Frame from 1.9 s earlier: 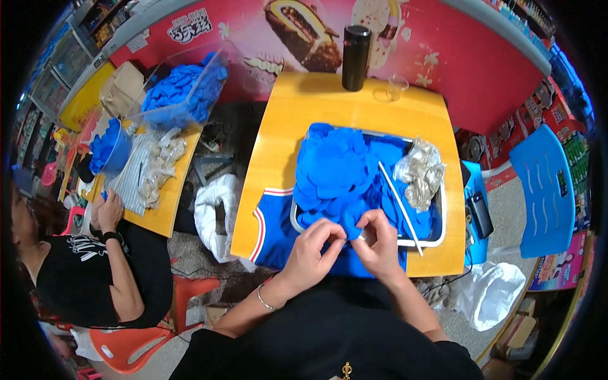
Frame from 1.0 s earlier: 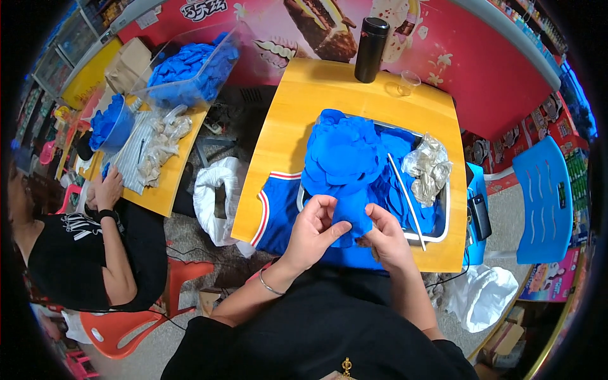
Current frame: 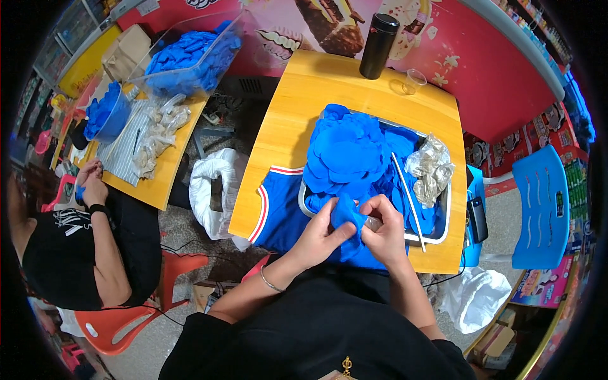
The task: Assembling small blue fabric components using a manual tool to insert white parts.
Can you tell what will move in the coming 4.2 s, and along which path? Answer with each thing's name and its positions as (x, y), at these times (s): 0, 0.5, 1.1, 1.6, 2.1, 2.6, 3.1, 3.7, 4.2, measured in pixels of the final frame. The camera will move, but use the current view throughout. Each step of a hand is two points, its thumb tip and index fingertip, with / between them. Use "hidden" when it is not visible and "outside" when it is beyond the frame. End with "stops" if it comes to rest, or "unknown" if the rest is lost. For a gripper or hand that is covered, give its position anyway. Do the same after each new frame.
small blue fabric pouch: (348, 215) (340, 212) (337, 212) (329, 230) (337, 259) (346, 248) (342, 247) (353, 248) (355, 247)
crumpled beige plastic insert: (373, 224) (366, 230) (356, 237) (346, 240) (360, 244) (367, 240) (364, 247) (366, 252) (364, 248)
left hand: (357, 222)/(355, 200) (348, 208)/(352, 199) (344, 207)/(348, 200) (337, 194)/(346, 199) (340, 230)/(368, 231) (352, 249)/(353, 236) (347, 247)/(348, 240) stops
right hand: (361, 218)/(366, 209) (353, 233)/(352, 223) (349, 238)/(339, 219) (344, 266)/(347, 221) (365, 247)/(368, 235) (369, 243)/(377, 236) (370, 250)/(362, 238) (366, 255)/(367, 247) (370, 251)/(371, 245)

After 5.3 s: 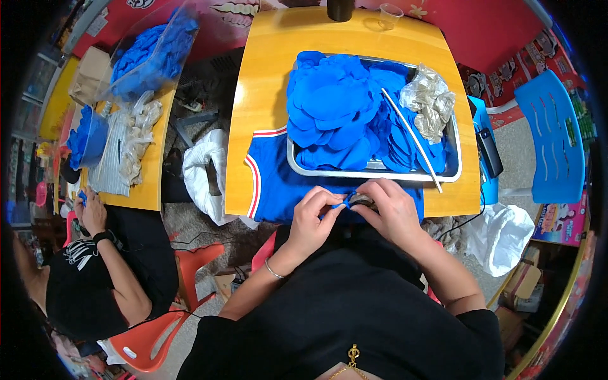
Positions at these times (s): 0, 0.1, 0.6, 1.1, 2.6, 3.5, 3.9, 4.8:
left hand: (344, 203)/(341, 201) (345, 202)/(342, 200) (352, 200)/(347, 197) (352, 198)/(350, 195) (360, 196)/(356, 192) (346, 203)/(345, 200) (350, 201)/(348, 199) (351, 205)/(351, 201)
right hand: (363, 205)/(366, 191) (364, 208)/(367, 195) (378, 206)/(372, 194) (375, 206)/(371, 199) (371, 200)/(376, 196) (363, 205)/(365, 198) (373, 206)/(369, 195) (368, 205)/(369, 200)

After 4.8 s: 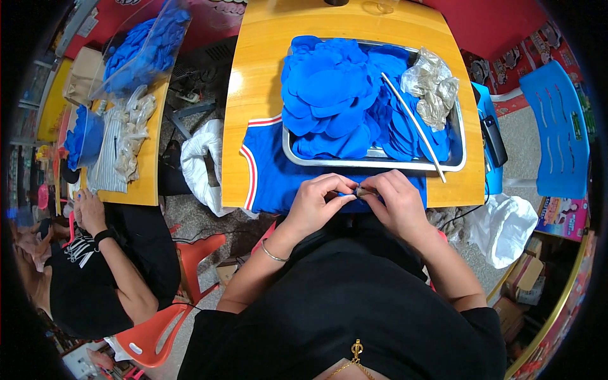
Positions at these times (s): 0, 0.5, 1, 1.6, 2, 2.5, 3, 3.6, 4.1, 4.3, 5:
small blue fabric pouch: (350, 192) (355, 192) (354, 192) (353, 208) (358, 204) (356, 202) (361, 200) (351, 201) (346, 199) (344, 199) (359, 195)
crumpled beige plastic insert: (362, 191) (360, 192) (360, 196) (360, 201) (355, 201) (350, 195) (353, 196) (351, 197) (350, 198) hidden hidden
left hand: (351, 195)/(351, 191) (357, 197)/(355, 193) (354, 198)/(353, 194) (352, 216)/(354, 200) (350, 216)/(359, 201) (347, 210)/(351, 199) (347, 207)/(352, 199) (342, 210)/(343, 201) (344, 203)/(345, 191) (342, 202)/(341, 193) (347, 197)/(345, 188)
right hand: (369, 195)/(370, 190) (373, 195)/(372, 190) (366, 197)/(369, 197) (369, 208)/(369, 193) (368, 203)/(367, 188) (369, 199)/(370, 191) (373, 195)/(373, 190) (368, 201)/(367, 195) (365, 203)/(364, 196) stops

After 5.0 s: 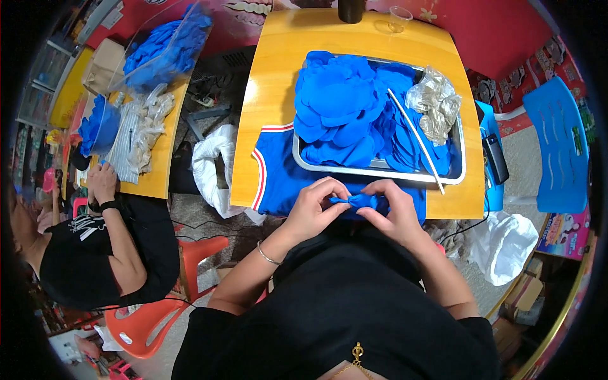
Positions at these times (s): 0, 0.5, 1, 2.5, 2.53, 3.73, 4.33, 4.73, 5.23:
small blue fabric pouch: (361, 201) (385, 181) (502, 232) (351, 149) (350, 153) (357, 162) (362, 174) (342, 169) (458, 241)
left hand: (350, 203)/(348, 194) (362, 185)/(360, 173) (308, 143)/(361, 130) (342, 149)/(353, 134) (341, 150)/(354, 134) (306, 137)/(366, 125) (330, 141)/(370, 129) (324, 141)/(350, 126) (323, 137)/(370, 126)
right hand: (364, 208)/(373, 189) (383, 186)/(393, 171) (449, 183)/(436, 188) (367, 158)/(376, 126) (358, 168)/(367, 132) (390, 178)/(395, 157) (368, 174)/(372, 155) (345, 196)/(347, 156) (405, 199)/(394, 174)

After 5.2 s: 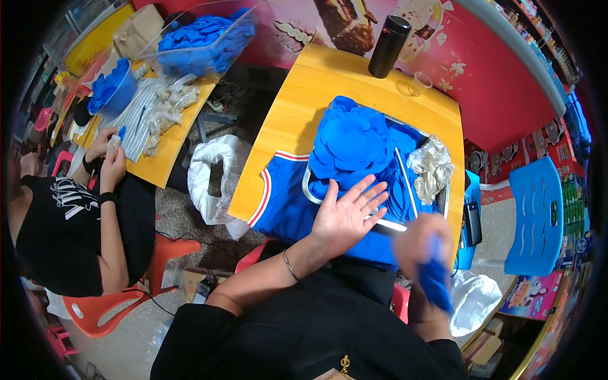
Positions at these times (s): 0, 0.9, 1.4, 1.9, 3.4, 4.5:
small blue fabric pouch: (435, 277) (357, 209) (347, 216) (327, 209) (325, 203) (320, 199)
long thin white stick: (408, 188) (408, 188) (408, 188) (409, 179) (361, 215) (350, 211)
left hand: (333, 176)/(374, 175) (330, 185)/(370, 184) (322, 183)/(357, 182) (312, 182)/(330, 180) (313, 177)/(328, 161) (318, 182)/(324, 163)
right hand: (398, 240)/(393, 219) (373, 223)/(377, 212) (391, 206)/(395, 199) (418, 202)/(419, 188) (384, 228)/(378, 212) (370, 229)/(361, 210)

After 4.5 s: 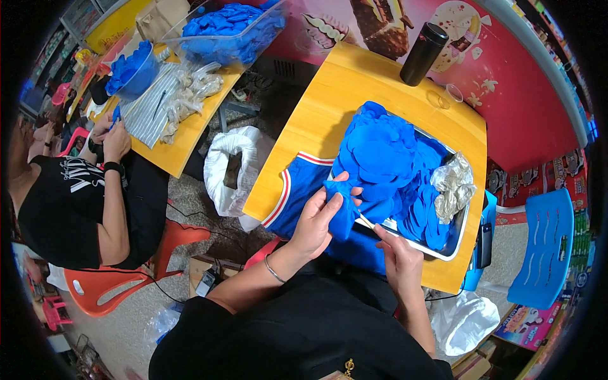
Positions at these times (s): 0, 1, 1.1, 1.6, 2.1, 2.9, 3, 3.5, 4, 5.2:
small blue fabric pouch: (341, 209) (340, 203) (342, 204) (346, 212) (349, 214) (356, 215) (355, 218) (351, 206) (350, 205) (343, 204)
long thin white stick: (370, 224) (366, 227) (368, 227) (370, 225) (374, 230) (380, 230) (379, 233) (373, 231) (366, 230) (360, 230)
left hand: (342, 191)/(349, 172) (333, 183)/(346, 167) (335, 185)/(348, 168) (344, 190)/(344, 187) (349, 198)/(352, 191) (355, 202)/(367, 189) (355, 202)/(367, 190) (344, 186)/(355, 171) (347, 183)/(358, 177) (346, 188)/(339, 193)
right hand: (387, 244)/(381, 224) (379, 243)/(374, 225) (377, 243)/(372, 224) (385, 242)/(380, 226) (385, 246)/(381, 231) (393, 244)/(388, 232) (390, 247)/(385, 234) (379, 251)/(378, 234) (370, 244)/(367, 228) (363, 245)/(359, 231)

